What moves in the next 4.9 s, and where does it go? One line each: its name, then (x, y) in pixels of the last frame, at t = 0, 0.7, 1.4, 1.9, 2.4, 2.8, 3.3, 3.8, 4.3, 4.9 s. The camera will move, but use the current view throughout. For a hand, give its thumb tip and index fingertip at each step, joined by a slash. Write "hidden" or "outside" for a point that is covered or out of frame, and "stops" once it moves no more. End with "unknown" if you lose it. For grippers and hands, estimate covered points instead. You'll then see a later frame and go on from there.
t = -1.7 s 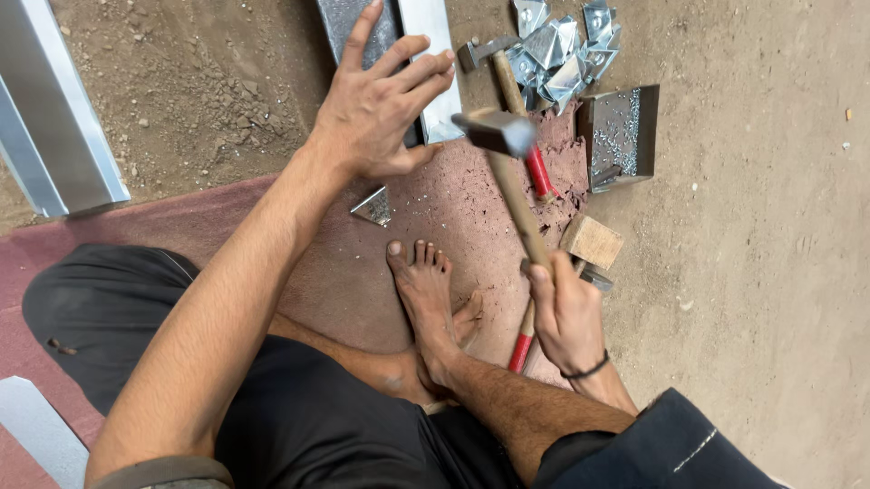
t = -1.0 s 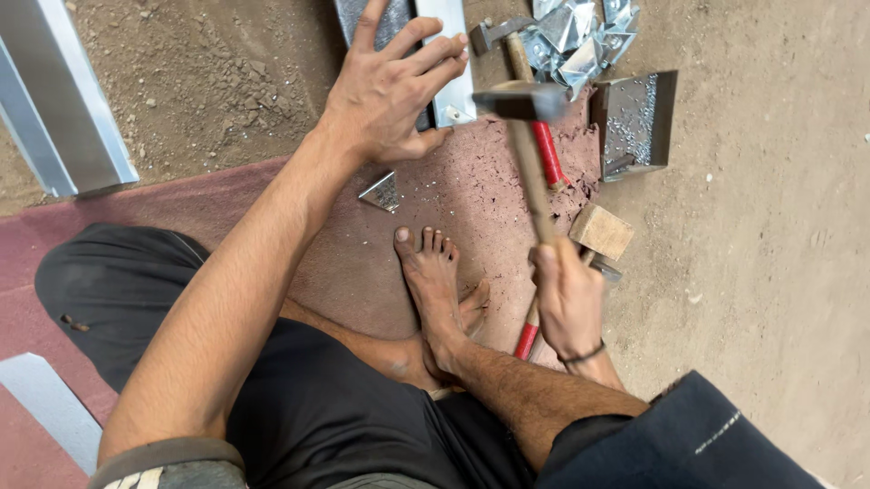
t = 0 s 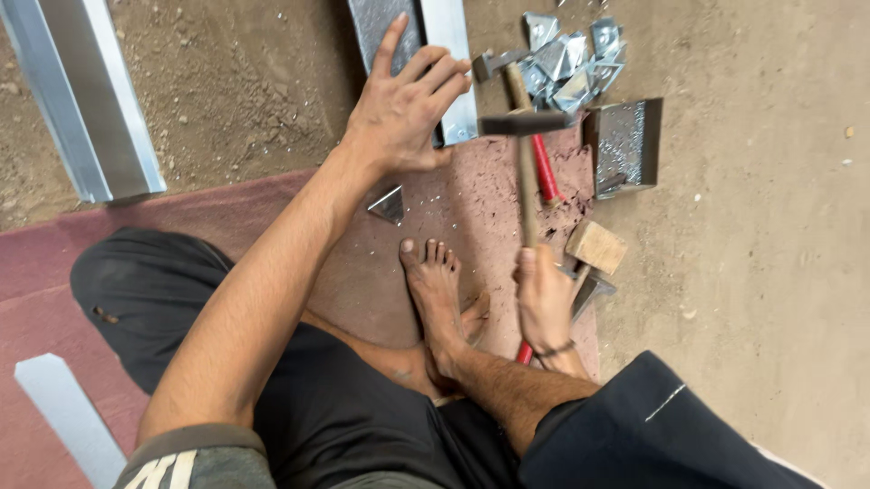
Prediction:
hammer with plain wooden handle: (527, 183) (538, 217) (503, 232) (499, 248) stops
hammer with long red grip: (525, 114) (525, 114) (525, 114) (528, 102) (571, 132) (486, 127) (512, 107) (571, 192) (585, 184) (585, 184)
long folded sheet-metal channel: (443, 61) (442, 74) (438, 19) outside (393, 10) (394, 12) outside outside (292, 37) (288, 4)
left hand: (451, 147)/(460, 80) (454, 148)/(461, 79) (448, 161)/(462, 79) (532, 34)/(490, 29) (481, 46)/(414, 19) (487, 52)/(422, 16) (470, 53)/(412, 9) (115, 4)/outside (514, 56)/(471, 27) (444, 170)/(438, 76)
right hand: (531, 242)/(523, 253) (543, 268)/(529, 263) (506, 285)/(500, 285) (529, 164)/(543, 146) (549, 211)/(551, 190) (516, 202)/(524, 173) (535, 134)/(546, 112) (566, 232)/(582, 216) (549, 50)/(551, 29) (458, 125)/(469, 128)

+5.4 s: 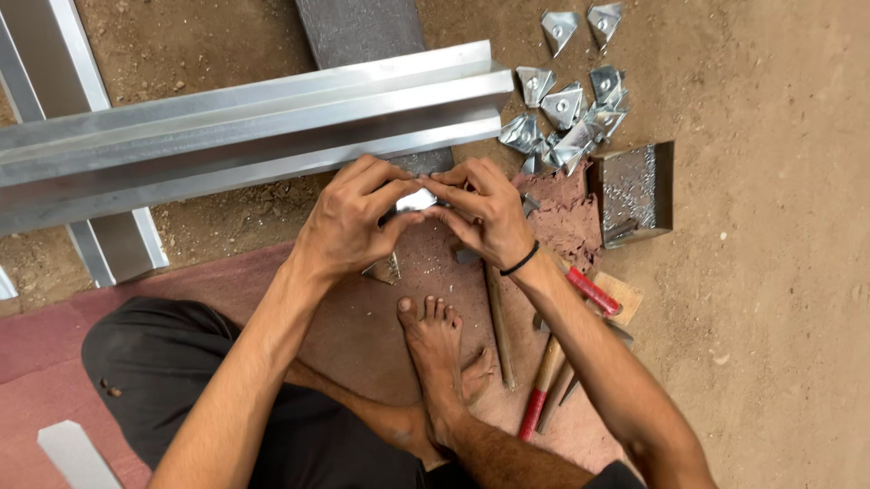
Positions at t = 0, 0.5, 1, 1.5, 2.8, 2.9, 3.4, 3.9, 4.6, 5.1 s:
hammer with long red grip: (563, 268) (563, 268) (563, 268) (563, 268) (621, 184) (564, 196) (623, 197) (626, 196) (598, 215) (544, 208)
long folded sheet-metal channel: (252, 140) (252, 140) (252, 140) (258, 131) (243, 167) (238, 166) (225, 162) (202, 159) (212, 160) (189, 157)
small triangular metal corner cap: (415, 200) (425, 197) (418, 198) (518, 80) (484, 128) (474, 131) (471, 136) (462, 139) (459, 142) (447, 143)
left hand: (421, 222)/(416, 191) (414, 215)/(416, 193) (420, 224)/(417, 197) (506, 110)/(505, 66) (475, 157)/(478, 111) (469, 162)/(469, 114) (466, 168)/(469, 116) (458, 165)/(457, 118) (455, 166)/(451, 119) (444, 161)/(438, 125)
right hand: (429, 214)/(422, 179) (450, 197)/(453, 183) (443, 197)/(455, 177) (522, 99)/(525, 56) (591, 224)/(582, 235) (553, 236)/(556, 244) (596, 230)/(568, 252) (599, 244)/(562, 244) (587, 254)/(543, 242) (550, 240)/(508, 233)

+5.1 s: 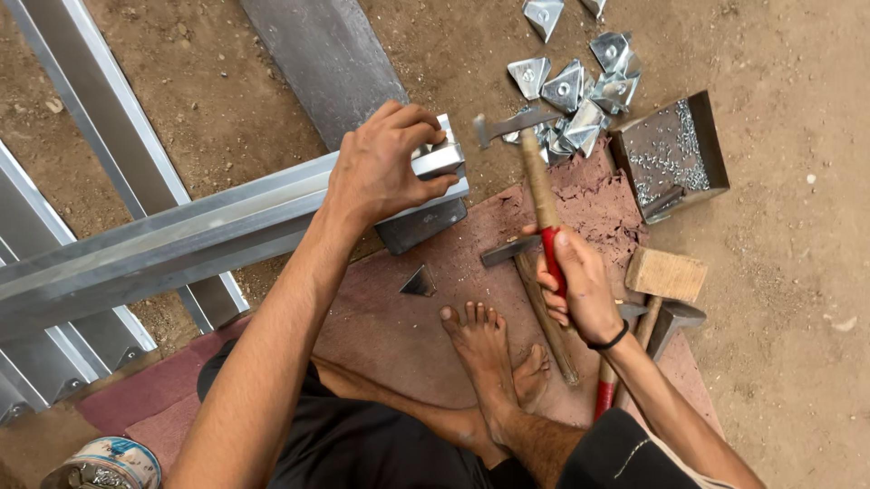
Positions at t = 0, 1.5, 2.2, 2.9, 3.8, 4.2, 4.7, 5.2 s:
hammer with plain wooden handle: (536, 302) (536, 302) (536, 302) (536, 302) (564, 289) (520, 275) (706, 364) (625, 324)
hammer with long red grip: (542, 204) (525, 208) (546, 200) stops
long folded sheet-metal channel: (231, 228) (224, 227) (335, 93) (379, 123) (376, 184) (388, 193) (393, 199) (381, 182)
small triangular metal corner cap: (447, 159) (451, 151) hidden hidden hidden (420, 235) stops
left hand: (448, 176)/(436, 145) (455, 182)/(424, 144) (398, 193)/(384, 142) (411, 159)/(391, 121) (420, 246)/(408, 208) (422, 242)/(414, 210) (421, 245)/(412, 215) (423, 240)/(404, 212)
right hand: (564, 231)/(526, 231) (547, 245)/(515, 238) (651, 188)/(659, 179) (484, 229)/(480, 223) (577, 330)/(589, 324) (553, 340)/(559, 333) (561, 346)/(560, 341) (551, 384)/(545, 369)

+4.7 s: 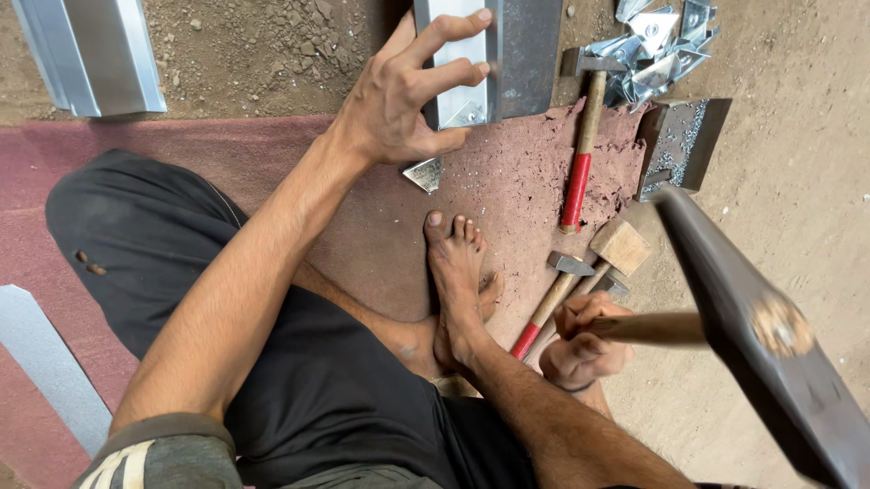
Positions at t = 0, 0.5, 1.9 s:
hammer with plain wooden handle: (693, 329) (771, 275) (520, 224)
long folded sheet-metal channel: (455, 52) (456, 18) (463, 15)
left hand: (455, 128)/(472, 84) (461, 122)/(471, 73) (448, 109)/(479, 54)
right hand: (549, 285)/(539, 281) (617, 317)/(599, 302) (526, 269)/(521, 273)

